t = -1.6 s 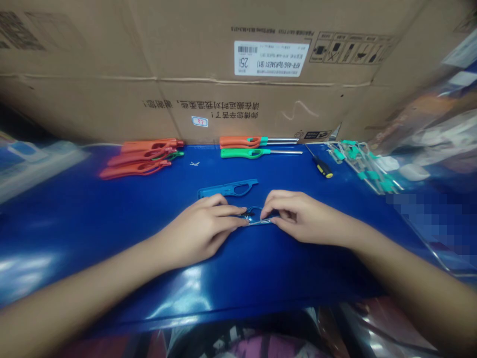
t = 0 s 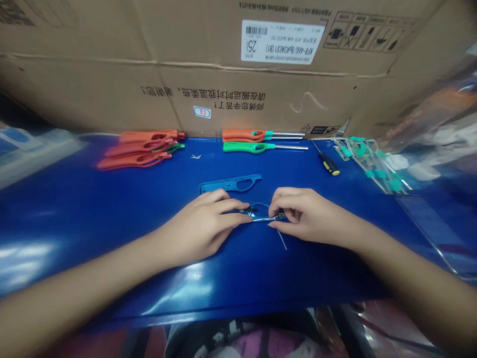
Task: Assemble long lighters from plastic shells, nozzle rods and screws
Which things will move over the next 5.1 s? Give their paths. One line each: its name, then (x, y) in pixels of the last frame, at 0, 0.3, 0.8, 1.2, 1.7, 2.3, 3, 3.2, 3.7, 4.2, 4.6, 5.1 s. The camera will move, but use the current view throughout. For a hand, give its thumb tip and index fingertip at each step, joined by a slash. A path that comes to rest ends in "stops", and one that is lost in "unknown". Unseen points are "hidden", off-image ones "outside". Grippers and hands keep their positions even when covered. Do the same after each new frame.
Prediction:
small clear gas tank: hidden hidden hidden hidden hidden hidden (268, 172) (242, 210) (226, 199) (230, 212) (233, 213) (233, 215)
left hand: (234, 223)/(254, 221) (234, 223)/(254, 219) (235, 225)/(254, 218) (233, 221)/(250, 212) (232, 219)/(248, 212) (232, 223)/(251, 218) (247, 220)/(256, 197) (247, 215)/(255, 217) (238, 203)/(243, 209) (242, 219)/(246, 213) (243, 220)/(250, 216) (244, 222)/(252, 217)
right hand: (273, 225)/(273, 221) (276, 220)/(274, 214) (278, 209)/(282, 213) (277, 207)/(282, 210) (348, 149)/(333, 144) (341, 161)/(339, 153) (279, 181)/(270, 177) (251, 222)/(239, 215) (264, 226)/(260, 227) (264, 213)/(262, 217) (260, 214)/(260, 216) (260, 216)/(259, 219)

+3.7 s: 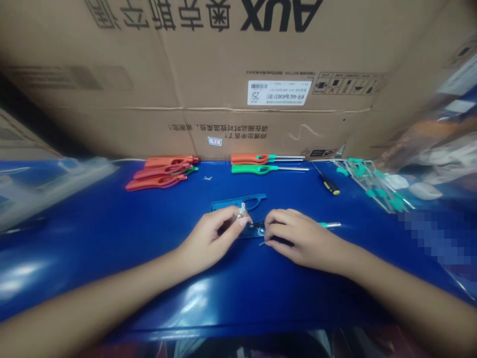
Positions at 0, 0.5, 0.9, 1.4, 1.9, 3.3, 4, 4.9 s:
small clear gas tank: (236, 217) (239, 229) (241, 229) (242, 231) stops
left hand: (247, 220)/(251, 226) (250, 235)/(253, 230) (251, 236)/(257, 233) (252, 238)/(259, 234) stops
right hand: (270, 243)/(266, 243) (270, 230)/(268, 234) (266, 231)/(266, 233) (266, 233)/(265, 236) stops

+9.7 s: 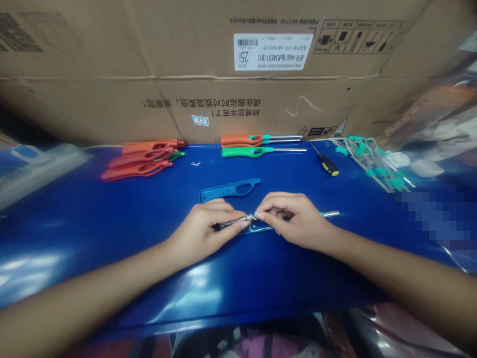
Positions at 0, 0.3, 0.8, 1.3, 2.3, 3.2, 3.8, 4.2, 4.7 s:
small clear gas tank: (234, 222) (234, 222) (234, 222) (234, 222) (234, 224) (237, 223) (235, 224) (236, 224) (227, 233)
left hand: (246, 226)/(253, 222) (246, 227)/(254, 222) (246, 228)/(254, 223) (247, 228)/(253, 224) (249, 230)/(257, 225) (247, 228)/(257, 222) (247, 229)/(258, 218) (243, 230)/(256, 218) (232, 237)/(247, 232)
right hand: (259, 215)/(258, 221) (259, 215)/(259, 222) (255, 223)/(256, 225) (258, 218)/(258, 225) (259, 223)/(257, 226) (263, 221)/(258, 227) (261, 225)/(258, 224) (263, 224)/(259, 218) (268, 233)/(256, 220)

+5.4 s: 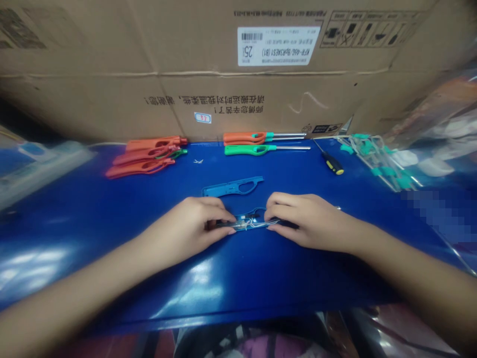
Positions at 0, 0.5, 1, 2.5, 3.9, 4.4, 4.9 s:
green plastic trigger: hidden hidden hidden hidden (276, 190) (264, 214) (259, 221)
left hand: (235, 230)/(242, 226) (230, 225)/(238, 225) (226, 229)/(236, 229) (240, 230)/(252, 216) (244, 231)/(254, 217) (245, 233)/(250, 219) (246, 234)/(253, 221)
right hand: (272, 228)/(268, 224) (275, 222)/(270, 226) (274, 224)/(270, 230) (328, 156)/(327, 146) (277, 195)/(273, 186) (275, 219)/(278, 223) (270, 225)/(274, 232)

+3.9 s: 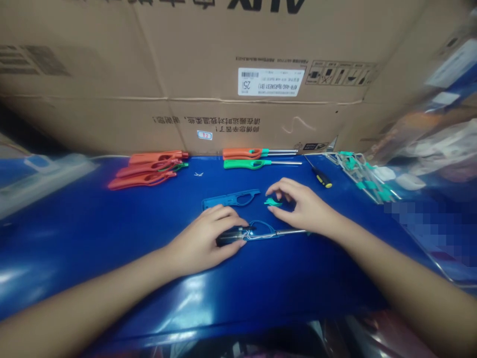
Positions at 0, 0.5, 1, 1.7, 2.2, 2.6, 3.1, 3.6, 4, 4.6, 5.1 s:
blue lighter shell with nozzle rod: (260, 231) (259, 234) (256, 236) (256, 236) (258, 235) (256, 237) (257, 236) (259, 234) (255, 235) stops
green plastic trigger: (272, 202) (262, 225) (256, 232) stops
left hand: (242, 241)/(252, 227) (243, 243)/(249, 230) (245, 244)/(251, 231) (245, 244)/(255, 227) (244, 244)/(254, 240) (244, 243)/(255, 242) (245, 246)/(250, 233) (242, 241)/(248, 235) stops
right hand: (273, 207)/(269, 198) (272, 229)/(274, 233) (267, 235)/(271, 242) (269, 236)/(271, 243) (268, 235)/(272, 244) (268, 240)/(274, 248) (267, 237)/(271, 245) (268, 231)/(270, 232) (265, 238)/(262, 231) (271, 264)/(243, 238) (271, 265)/(243, 239)

